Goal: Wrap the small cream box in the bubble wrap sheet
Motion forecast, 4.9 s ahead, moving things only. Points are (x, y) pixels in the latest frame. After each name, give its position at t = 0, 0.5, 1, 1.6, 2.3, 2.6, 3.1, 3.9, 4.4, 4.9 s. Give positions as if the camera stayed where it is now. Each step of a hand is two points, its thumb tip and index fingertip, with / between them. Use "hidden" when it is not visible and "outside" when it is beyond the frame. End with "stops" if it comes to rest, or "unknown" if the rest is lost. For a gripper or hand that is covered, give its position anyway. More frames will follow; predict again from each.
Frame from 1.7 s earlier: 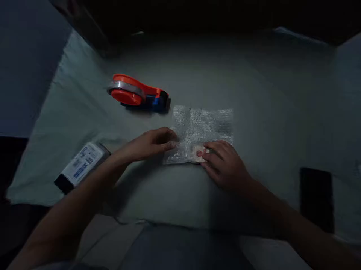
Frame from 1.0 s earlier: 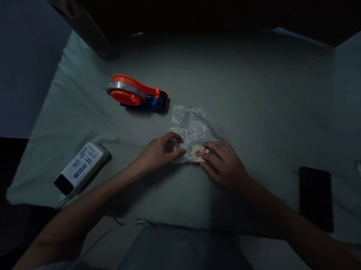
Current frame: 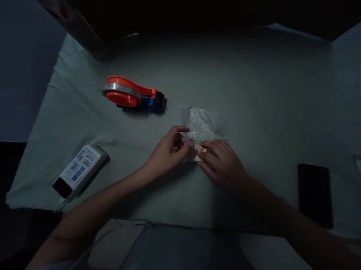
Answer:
clear bubble wrap sheet: (200, 131) (210, 129) (207, 139) (200, 133) (201, 133) (201, 131) (200, 130) (200, 134) stops
left hand: (192, 144)/(190, 132) (193, 161)/(201, 160) (195, 162)/(203, 159) (196, 163)/(201, 162) (196, 161)/(201, 159) (195, 162)/(200, 159) (197, 162)/(203, 153) stops
right hand: (201, 160)/(198, 157) (200, 161)/(198, 156) (228, 163)/(228, 156) (205, 156)/(204, 153) (206, 158)/(205, 155) (204, 158)/(200, 157) (203, 176)/(199, 154) (219, 124)/(216, 102) (219, 111)/(215, 112) (203, 116)/(200, 115)

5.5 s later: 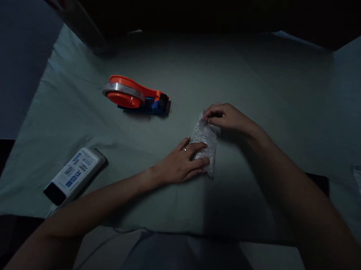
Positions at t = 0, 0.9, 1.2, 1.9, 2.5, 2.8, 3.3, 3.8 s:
small cream box with red logo: hidden hidden hidden hidden (205, 157) (207, 149) (203, 148) (202, 139)
left hand: (202, 172)/(208, 162) (203, 171)/(207, 162) (204, 171)/(208, 162) (204, 171)/(208, 162) (207, 161)/(211, 149) (208, 141)/(208, 137) (204, 149)/(203, 142) (198, 135)/(199, 127)
right hand: (208, 120)/(203, 122) (211, 119)/(204, 112) (210, 116)/(207, 118) (210, 140)/(204, 141) (211, 167)/(207, 149) (205, 157)/(205, 139) (207, 150)/(205, 137) (207, 149)/(202, 133)

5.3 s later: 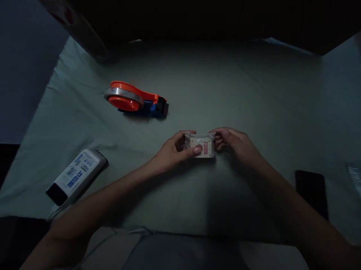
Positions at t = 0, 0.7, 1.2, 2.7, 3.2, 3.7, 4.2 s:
clear bubble wrap sheet: (201, 146) (198, 161) (203, 162) (198, 154) (198, 154) (197, 159) hidden
small cream box with red logo: (201, 147) (199, 163) (204, 163) (200, 170) (200, 170) (200, 169) (245, 154)
left hand: (202, 149)/(197, 135) (205, 166)/(201, 158) (202, 174)/(204, 148) (175, 181)/(187, 168) (181, 170)/(190, 167) (200, 195)/(192, 157) unknown
right hand: (219, 130)/(211, 140) (208, 163)/(205, 160) (218, 146)/(214, 149) (229, 178)/(215, 160) (222, 168)/(211, 157) (207, 176)/(202, 157) (243, 162)/(252, 147)

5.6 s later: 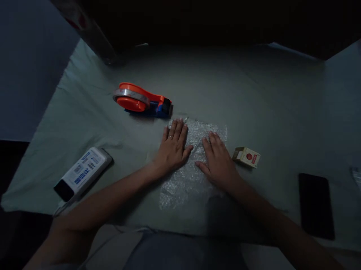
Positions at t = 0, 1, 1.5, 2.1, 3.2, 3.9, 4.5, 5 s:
clear bubble wrap sheet: (193, 164) (195, 159) (198, 153) (197, 156) (199, 146) (198, 147) (199, 147) (209, 147)
small cream box with red logo: (247, 157) (245, 157) (199, 165) (198, 165) stops
left hand: (192, 145)/(186, 124) (205, 219)/(216, 198) (206, 205)/(217, 194) (190, 200)/(190, 199) (191, 158)/(188, 160) (169, 164)/(168, 159) (178, 160)/(172, 164) (198, 158)/(189, 156)
right hand: (196, 160)/(202, 139) (241, 167)/(250, 148) (198, 173)/(194, 156) (208, 219)/(206, 192) (218, 162)/(214, 154) (198, 174)/(192, 167) stops

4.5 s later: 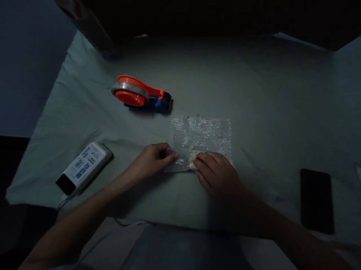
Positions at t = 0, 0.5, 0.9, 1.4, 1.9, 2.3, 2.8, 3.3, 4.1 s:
clear bubble wrap sheet: (200, 143) (210, 142) (212, 141) (211, 144) (211, 142) (198, 139) (198, 143) (199, 146) (201, 146)
left hand: (179, 156)/(172, 159) (198, 153)/(189, 151) (194, 165)/(195, 168) (201, 173)/(203, 169) (204, 172)/(205, 167) (202, 175)/(203, 166) (188, 165)/(198, 160) (192, 156)/(202, 153) (198, 132)/(198, 110)
right hand: (199, 170)/(192, 163) (200, 171)/(193, 163) (204, 171)/(198, 162) (235, 168)/(237, 157) (223, 161)/(229, 150) (204, 170)/(205, 156) (202, 183)/(193, 171) (208, 179)/(198, 168) (204, 174)/(195, 168)

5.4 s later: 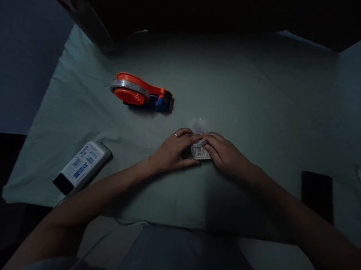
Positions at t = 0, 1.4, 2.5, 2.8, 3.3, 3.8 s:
clear bubble wrap sheet: (199, 141) (201, 117) (208, 146) (203, 152) (208, 156) (209, 156)
small cream box with red logo: (200, 151) (201, 118) (208, 149) (204, 154) (206, 158) (207, 160)
left hand: (200, 166)/(204, 138) (202, 113)/(199, 112) (207, 154)/(202, 137) (208, 156)/(203, 145) (213, 169)/(205, 145) (212, 163)/(207, 152)
right hand: (204, 146)/(197, 142) (206, 127)/(203, 113) (227, 133)/(222, 132) (219, 156)/(210, 151) (222, 141)/(218, 142) (226, 148)/(220, 137)

